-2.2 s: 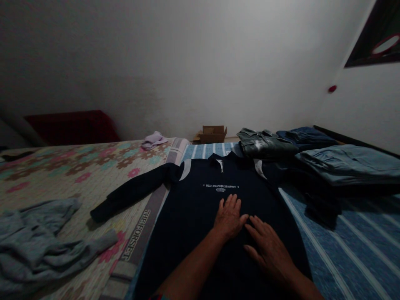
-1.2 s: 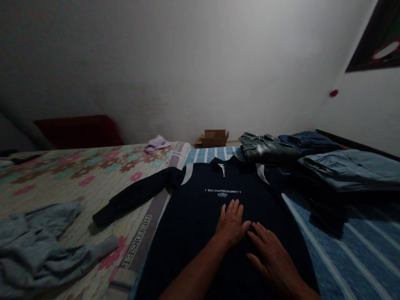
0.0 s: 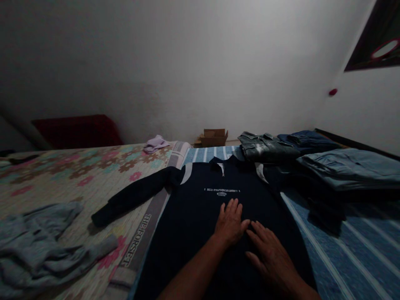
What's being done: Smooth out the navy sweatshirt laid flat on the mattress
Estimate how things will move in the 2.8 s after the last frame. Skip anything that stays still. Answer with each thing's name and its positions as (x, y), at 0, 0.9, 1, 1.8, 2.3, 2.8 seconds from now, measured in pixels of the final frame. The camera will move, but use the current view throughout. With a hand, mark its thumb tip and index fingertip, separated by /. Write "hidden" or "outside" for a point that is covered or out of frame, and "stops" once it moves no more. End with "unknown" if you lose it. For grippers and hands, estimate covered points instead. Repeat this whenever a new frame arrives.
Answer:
left hand: (249, 221)/(242, 205) (249, 222)/(242, 207) (246, 228)/(241, 211) (239, 265)/(233, 235) (223, 260)/(218, 236) (223, 266)/(218, 242)
right hand: (249, 252)/(246, 232) (240, 297)/(236, 253) (241, 296)/(236, 252) (256, 243)/(257, 222) (266, 237)/(268, 221) (282, 228)/(281, 216)

